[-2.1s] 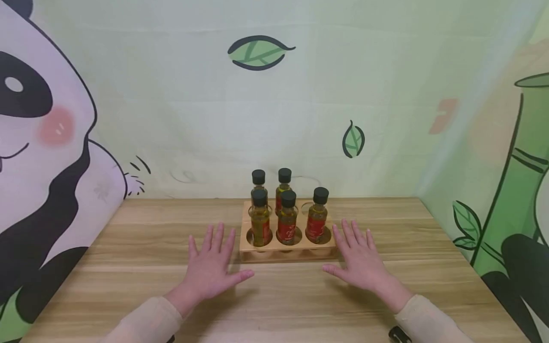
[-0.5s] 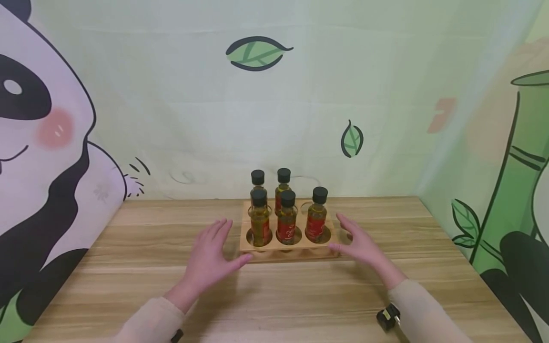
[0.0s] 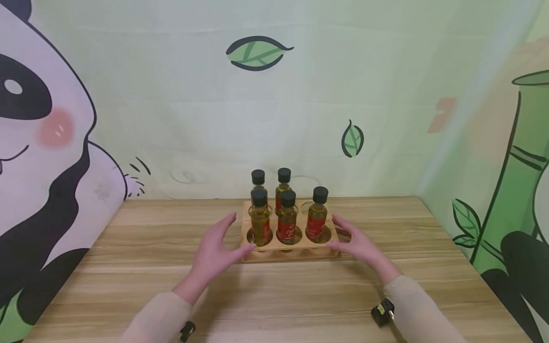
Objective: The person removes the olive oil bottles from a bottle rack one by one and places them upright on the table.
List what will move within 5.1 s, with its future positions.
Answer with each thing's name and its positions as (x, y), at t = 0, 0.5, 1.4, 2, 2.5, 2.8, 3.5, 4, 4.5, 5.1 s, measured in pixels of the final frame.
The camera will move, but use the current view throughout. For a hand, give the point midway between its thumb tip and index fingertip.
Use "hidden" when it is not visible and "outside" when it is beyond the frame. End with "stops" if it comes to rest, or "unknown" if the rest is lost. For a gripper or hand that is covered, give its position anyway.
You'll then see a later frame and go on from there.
olive oil bottle with black cap and red label: (260, 219) (260, 219) (260, 219) (260, 220) (258, 219) (254, 213) (243, 205) (218, 208) (204, 214) (199, 219)
left hand: (245, 224) (249, 216) (257, 201) (258, 199) (256, 197) (250, 190) (237, 181) (215, 183) (201, 188) (197, 192)

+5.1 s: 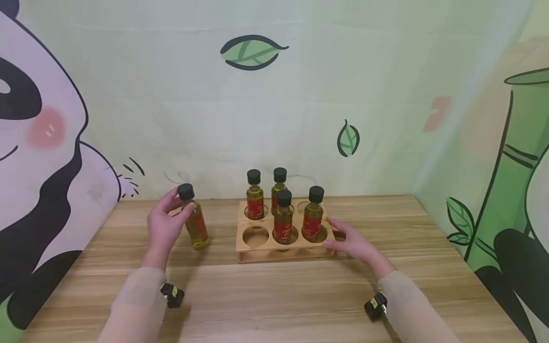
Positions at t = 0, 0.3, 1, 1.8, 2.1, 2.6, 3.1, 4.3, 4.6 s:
left hand: (192, 192) (191, 193) (192, 196) (186, 197) (184, 201) (184, 206) (205, 212) (259, 214) (269, 210)

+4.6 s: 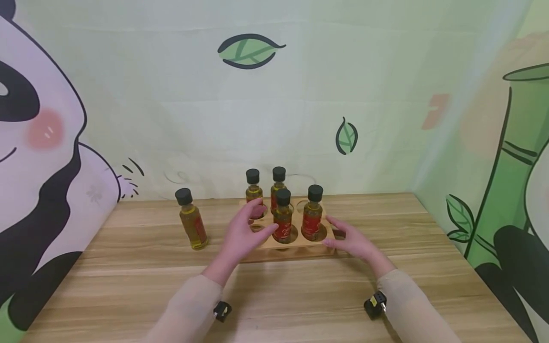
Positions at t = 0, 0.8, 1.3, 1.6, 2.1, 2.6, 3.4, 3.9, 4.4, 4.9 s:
olive oil bottle with black cap and red label: (282, 218) (282, 218) (282, 218) (282, 218) (282, 218) (279, 215) (259, 211) (230, 218) (207, 223) (189, 230)
left hand: (268, 209) (276, 197) (278, 196) (279, 195) (280, 194) (275, 191) (253, 186) (225, 191) (202, 195) (186, 201)

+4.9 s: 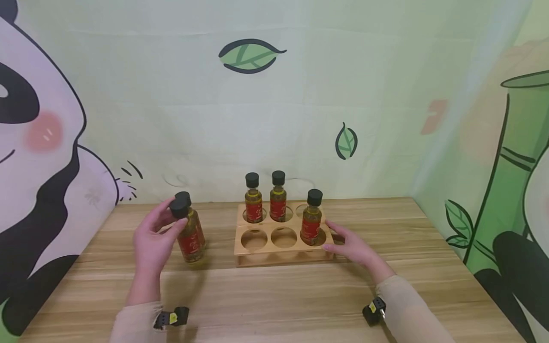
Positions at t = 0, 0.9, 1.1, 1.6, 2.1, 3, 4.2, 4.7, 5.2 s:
olive oil bottle with black cap and red label: (188, 233) (168, 231) (168, 229) stops
left hand: (184, 205) (164, 202) (163, 200) (166, 200) (166, 201) (158, 209) (196, 229) (228, 229) (258, 222)

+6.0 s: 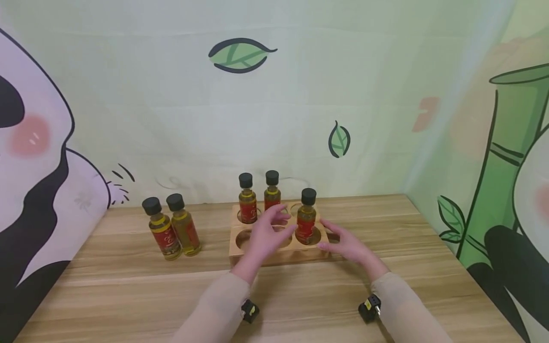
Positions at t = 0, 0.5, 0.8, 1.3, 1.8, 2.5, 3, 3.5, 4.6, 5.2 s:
olive oil bottle with black cap and red label: (305, 217) (305, 217) (306, 217) (307, 218) (307, 217) (299, 207) (281, 213) (258, 215) (207, 224) (195, 235)
left hand: (288, 212) (300, 199) (304, 195) (305, 194) (304, 191) (295, 179) (277, 184) (255, 185) (203, 192) (193, 203)

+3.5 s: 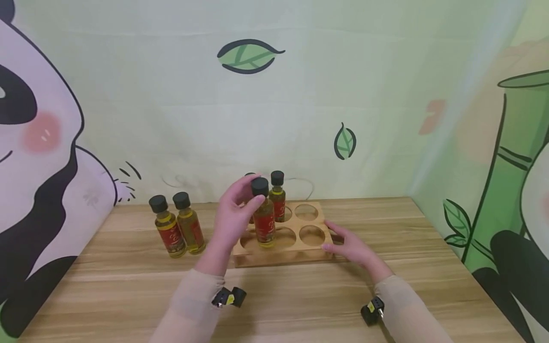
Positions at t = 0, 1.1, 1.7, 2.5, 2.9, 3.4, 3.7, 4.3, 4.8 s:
olive oil bottle with black cap and red label: (263, 214) (212, 223) (200, 233) (187, 239) stops
left hand: (260, 184) (209, 191) (198, 201) (185, 208) (181, 209) (180, 208) (179, 208) (167, 202) (176, 192)

